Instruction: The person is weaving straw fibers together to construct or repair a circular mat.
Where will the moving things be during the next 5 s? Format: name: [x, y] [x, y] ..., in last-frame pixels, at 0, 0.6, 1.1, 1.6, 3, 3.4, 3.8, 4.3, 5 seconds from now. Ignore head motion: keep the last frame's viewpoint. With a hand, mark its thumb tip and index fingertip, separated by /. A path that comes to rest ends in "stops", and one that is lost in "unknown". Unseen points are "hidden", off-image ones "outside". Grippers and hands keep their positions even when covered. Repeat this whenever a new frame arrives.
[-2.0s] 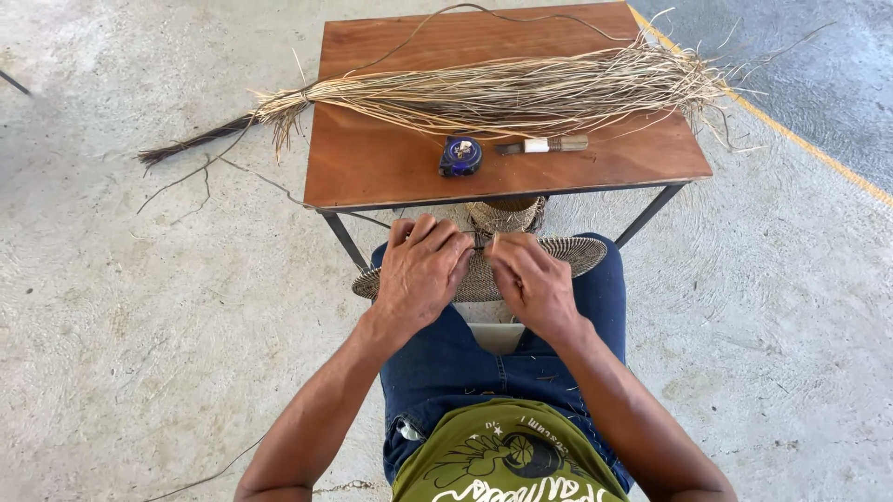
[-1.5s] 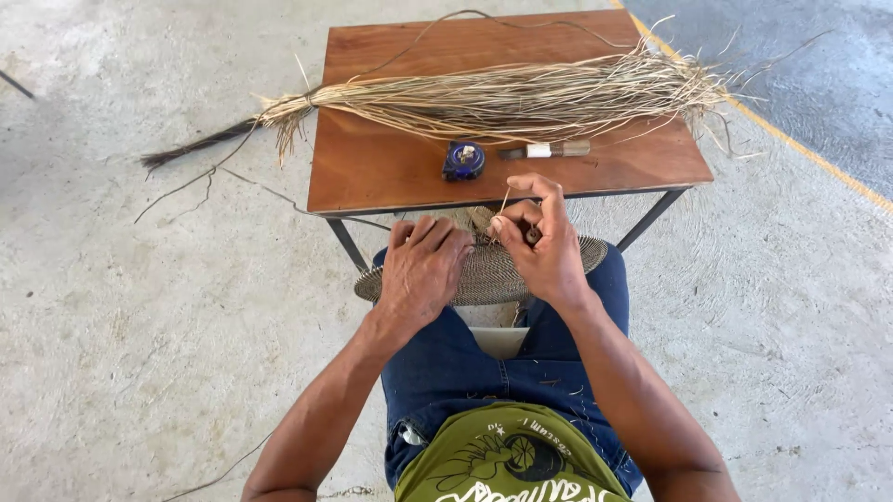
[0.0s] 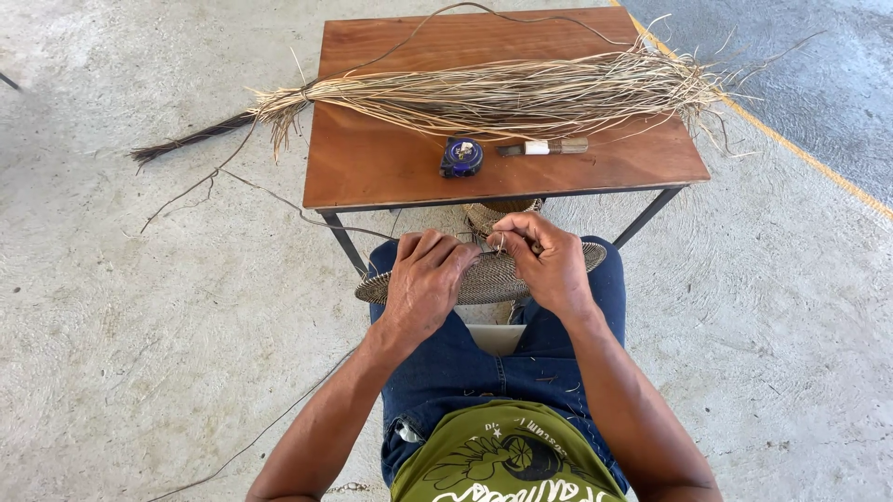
blue-handled awl: [537, 248] hidden hidden hidden hidden hidden hidden [549, 300] hidden
left hand: [472, 265]/[477, 251] [474, 259]/[480, 239] [475, 249]/[485, 229] [478, 247]/[476, 236] [475, 264]/[480, 243] [477, 266]/[481, 246] [468, 267]/[494, 237] [466, 275]/[496, 247] [473, 254]/[484, 222]
right hand: [503, 236]/[496, 229] [496, 243]/[488, 245] [489, 251]/[491, 237] [494, 260]/[495, 248] [494, 241]/[491, 230] [498, 247]/[490, 236] [496, 249]/[489, 242] [497, 257]/[489, 258] [485, 291]/[487, 283]

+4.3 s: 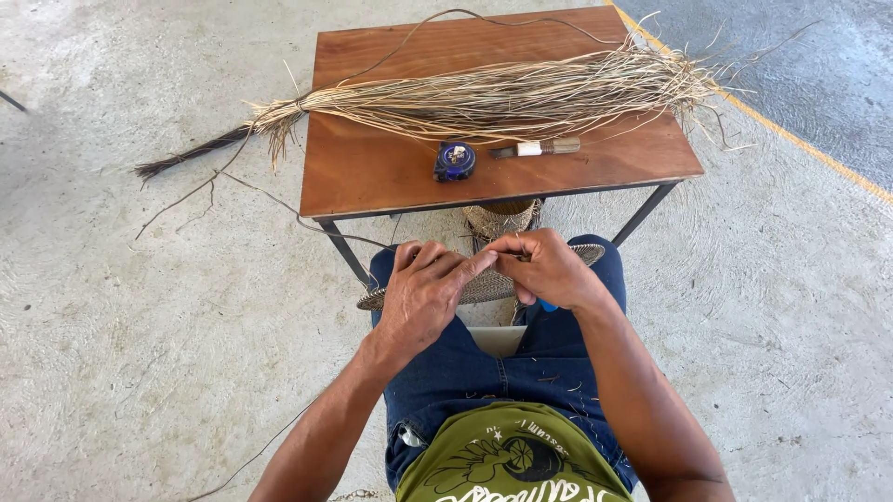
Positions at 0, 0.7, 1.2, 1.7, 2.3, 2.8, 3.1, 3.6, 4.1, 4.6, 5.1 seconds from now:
blue-handled awl: [546, 301] hidden hidden hidden hidden hidden hidden hidden hidden [533, 310] [530, 313]
left hand: [462, 280]/[490, 251] [468, 259]/[477, 227] [471, 266]/[467, 256] [483, 265]/[471, 261] [483, 269]/[471, 263] [482, 271]/[470, 266] [479, 271]/[469, 266] [465, 276]/[467, 255] [466, 277]/[468, 255] [468, 278]/[470, 259] [467, 276]/[477, 251]
right hand: [492, 261]/[485, 262] [481, 295]/[483, 287] [488, 260]/[492, 251] [498, 242]/[497, 236] [490, 261]/[478, 231] [488, 266]/[474, 242] [489, 269]/[480, 249] [489, 268]/[479, 254] [488, 261]/[479, 255] [483, 264]/[475, 262] [488, 259]/[477, 260]

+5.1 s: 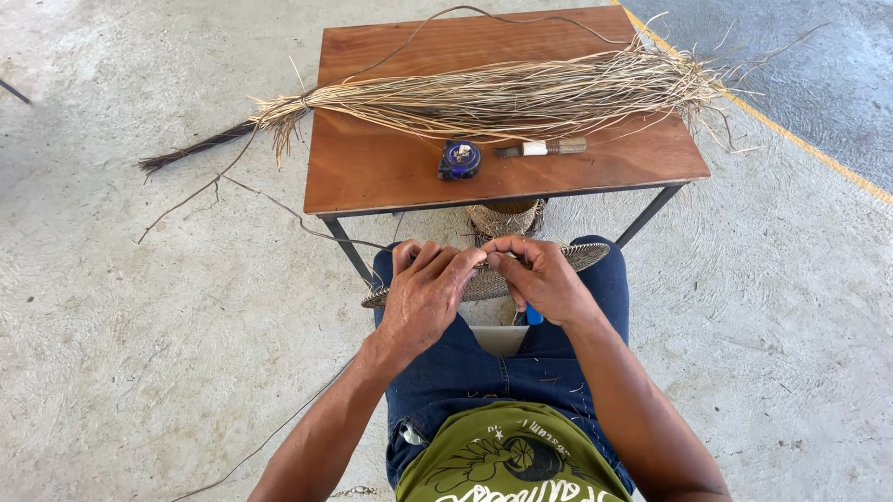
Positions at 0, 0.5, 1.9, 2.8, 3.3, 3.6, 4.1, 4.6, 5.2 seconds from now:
left hand: [470, 274]/[481, 248] [466, 263]/[480, 245] [441, 307]/[426, 303] [445, 325]/[441, 317] [428, 322]/[435, 319] [434, 335]/[422, 326] [475, 316]/[460, 309] [472, 299]/[454, 291] [469, 260]/[469, 244]
right hand: [492, 256]/[481, 258] [483, 271]/[488, 258] [483, 291]/[485, 277] [471, 278]/[475, 270] [463, 284]/[470, 273] [500, 309]/[502, 278] [500, 310]/[499, 294] [497, 292]/[493, 281] [485, 266]/[489, 244]

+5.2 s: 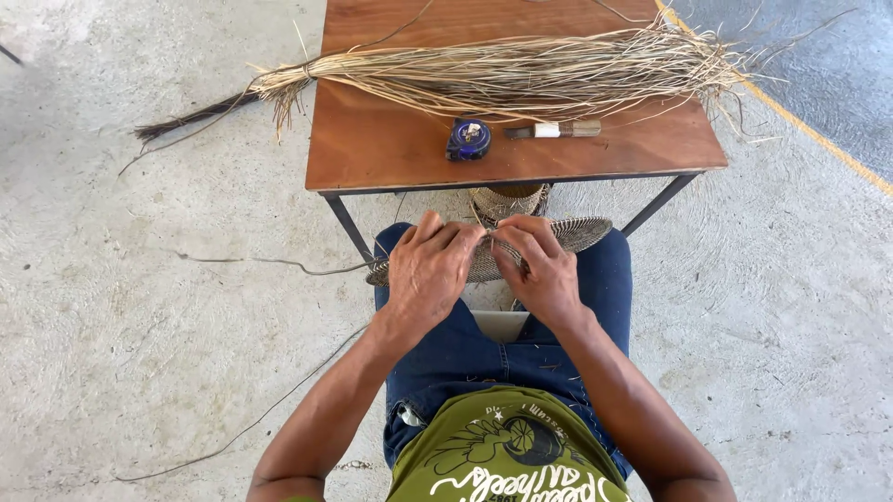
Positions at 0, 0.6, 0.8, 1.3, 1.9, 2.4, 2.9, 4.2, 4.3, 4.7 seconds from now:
blue-handled awl: hidden hidden hidden hidden [506, 234] [503, 299] [501, 358] [480, 287] stops
left hand: [479, 247]/[479, 229] [492, 244]/[475, 242] [479, 246]/[460, 248] [459, 254]/[454, 241] [466, 257]/[466, 248] [470, 238]/[468, 232] [468, 216]/[472, 211] [479, 241]/[475, 219] [474, 232]/[474, 220] [465, 236]/[473, 227]
right hand: [494, 252]/[499, 230] [494, 233]/[493, 227] [495, 240]/[490, 231] [476, 258]/[480, 242] [475, 239]/[478, 229] [499, 217]/[501, 209] [489, 343]/[481, 329] [494, 255]/[467, 252] [496, 256]/[468, 256] [512, 249]/[480, 252]

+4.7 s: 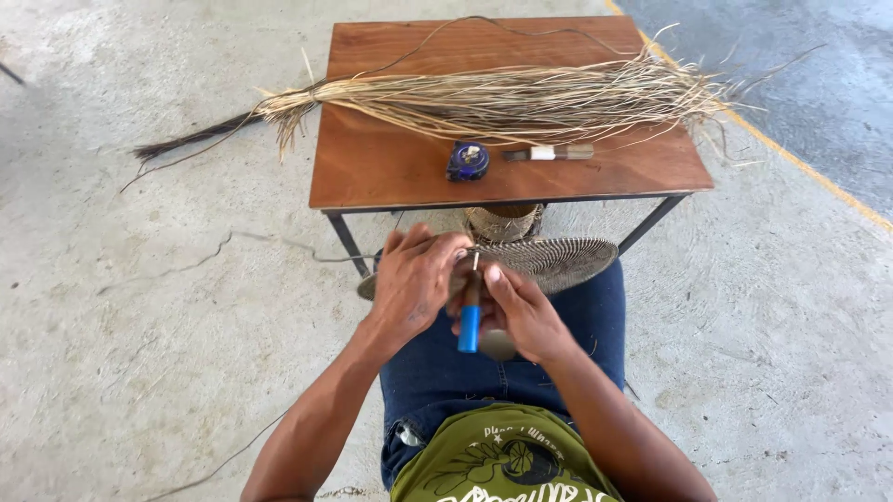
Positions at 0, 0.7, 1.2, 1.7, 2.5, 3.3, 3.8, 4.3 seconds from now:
oval woven straw mat: [493, 266] [485, 327] [477, 323] stops
blue-handled awl: [472, 310] [419, 232] stops
knife with white-taped wooden handle: [550, 152] [550, 152] [524, 167] [581, 149] [848, 224] [611, 304] [730, 374] [706, 357]
single straw strand: hidden hidden hidden hidden hidden [536, 245] [520, 236] [507, 256]
left hand: [457, 253]/[465, 244] [422, 247]/[429, 247] [418, 250]/[415, 246] [410, 265]/[407, 261] [466, 289]/[470, 283] [523, 213]/[530, 216] [429, 158]/[440, 166] [475, 195]/[482, 200]
right hand: [503, 265]/[472, 268] [523, 159]/[518, 148] [527, 180]/[532, 161] [559, 164]/[570, 144] [869, 179]/[863, 197] [583, 302]/[579, 298] [709, 369]/[707, 373] [756, 436]/[756, 431]

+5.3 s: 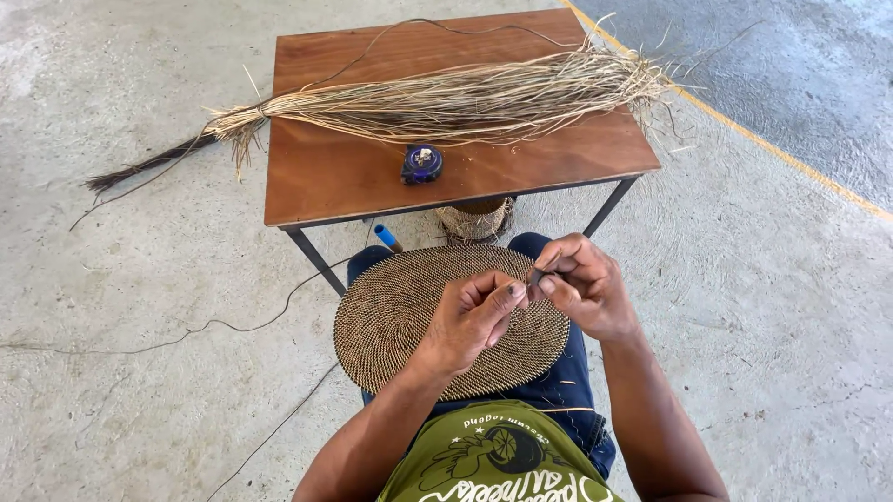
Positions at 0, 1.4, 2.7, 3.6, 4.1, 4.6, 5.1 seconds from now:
knife with white-taped wooden handle: [547, 276] [537, 284] [523, 293] [539, 286] [527, 149] stops
single straw strand: [529, 289] [516, 303] [509, 301] [493, 324] [472, 335] [475, 334] [463, 320]
left hand: [514, 287]/[523, 306] [503, 307]/[510, 323] [503, 302]/[504, 310] [478, 338]/[475, 357] [458, 350]/[455, 368] [463, 346]/[460, 364] [445, 329]/[441, 344]
right hand: [545, 282]/[545, 263] [533, 292]/[532, 274] [527, 295]/[522, 282] [537, 285]/[530, 282] [500, 155]/[489, 145] [533, 160]/[524, 141] [497, 322]/[487, 314]

